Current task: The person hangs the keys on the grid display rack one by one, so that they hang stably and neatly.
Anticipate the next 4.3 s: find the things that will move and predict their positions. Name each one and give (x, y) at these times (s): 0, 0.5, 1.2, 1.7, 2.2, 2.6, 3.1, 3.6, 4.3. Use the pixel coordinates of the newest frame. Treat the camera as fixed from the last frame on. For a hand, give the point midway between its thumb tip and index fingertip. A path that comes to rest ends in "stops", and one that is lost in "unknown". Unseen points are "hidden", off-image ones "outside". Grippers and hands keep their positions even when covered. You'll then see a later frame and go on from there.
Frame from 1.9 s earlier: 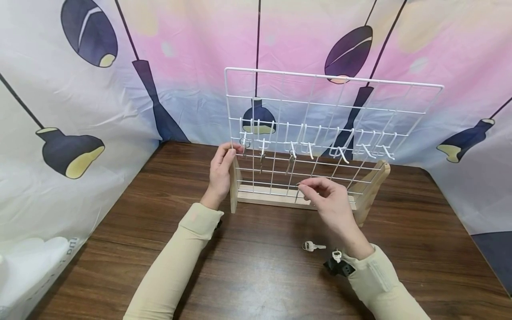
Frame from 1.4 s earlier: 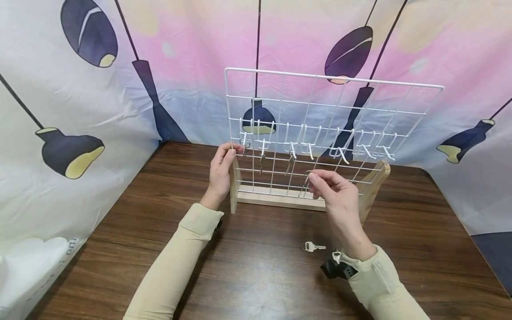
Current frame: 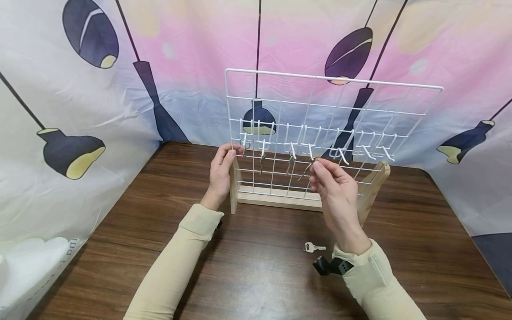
right hand: (310, 163) (314, 165) (306, 188) (299, 221) (302, 239) (302, 242) (300, 245) stops

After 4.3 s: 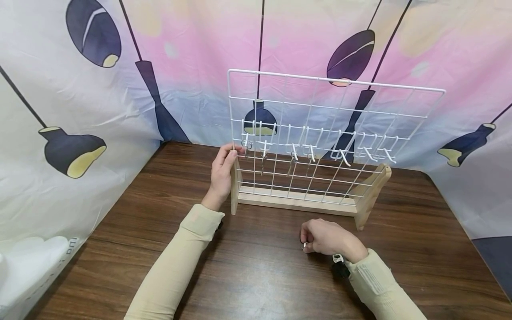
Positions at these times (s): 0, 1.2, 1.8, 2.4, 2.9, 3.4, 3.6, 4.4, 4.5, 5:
silver key with ring: (306, 247) hidden (305, 247) (309, 242) (310, 224) (316, 202) (324, 199) (344, 185) (344, 181) (344, 178)
right hand: (299, 248) (298, 248) (299, 247) (302, 234) (304, 218) (317, 194) (324, 188) (344, 173) (345, 172) (348, 169)

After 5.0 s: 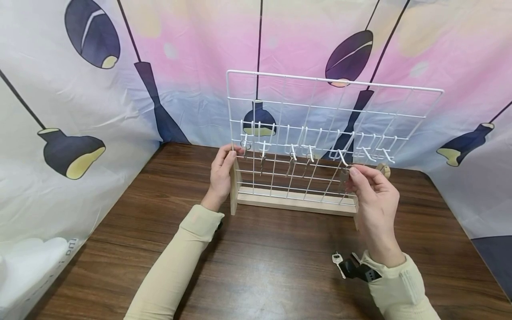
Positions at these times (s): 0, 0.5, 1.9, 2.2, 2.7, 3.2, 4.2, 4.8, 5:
silver key with ring: (343, 178) (343, 179) (338, 169) stops
right hand: (347, 169) (346, 170) (351, 172) (347, 182) (333, 205) (325, 245) (330, 250) (336, 243) (337, 242)

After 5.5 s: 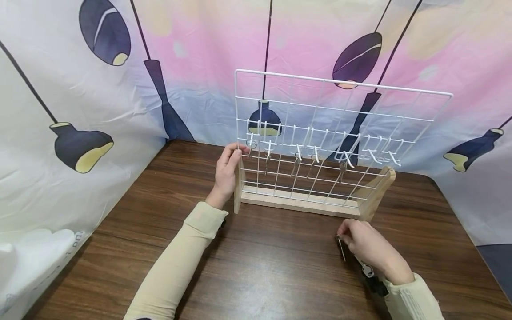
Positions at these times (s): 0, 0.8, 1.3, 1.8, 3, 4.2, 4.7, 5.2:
silver key with ring: (342, 249) (338, 219) (354, 196) (364, 188) (370, 177) (366, 168) stops
right hand: (336, 237) (339, 210) (358, 191) (371, 178) (376, 165) (387, 180) (359, 215) (356, 264)

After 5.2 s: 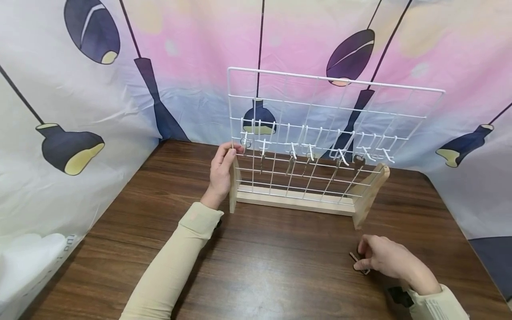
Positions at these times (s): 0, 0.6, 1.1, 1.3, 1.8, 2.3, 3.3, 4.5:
silver key with ring: (358, 262) (357, 263) (355, 262) (356, 259) (355, 259) (356, 255) (378, 196) (379, 170)
right hand: (351, 261) (358, 268) (357, 269) (356, 268) (356, 264) (357, 254) (384, 193) (396, 171)

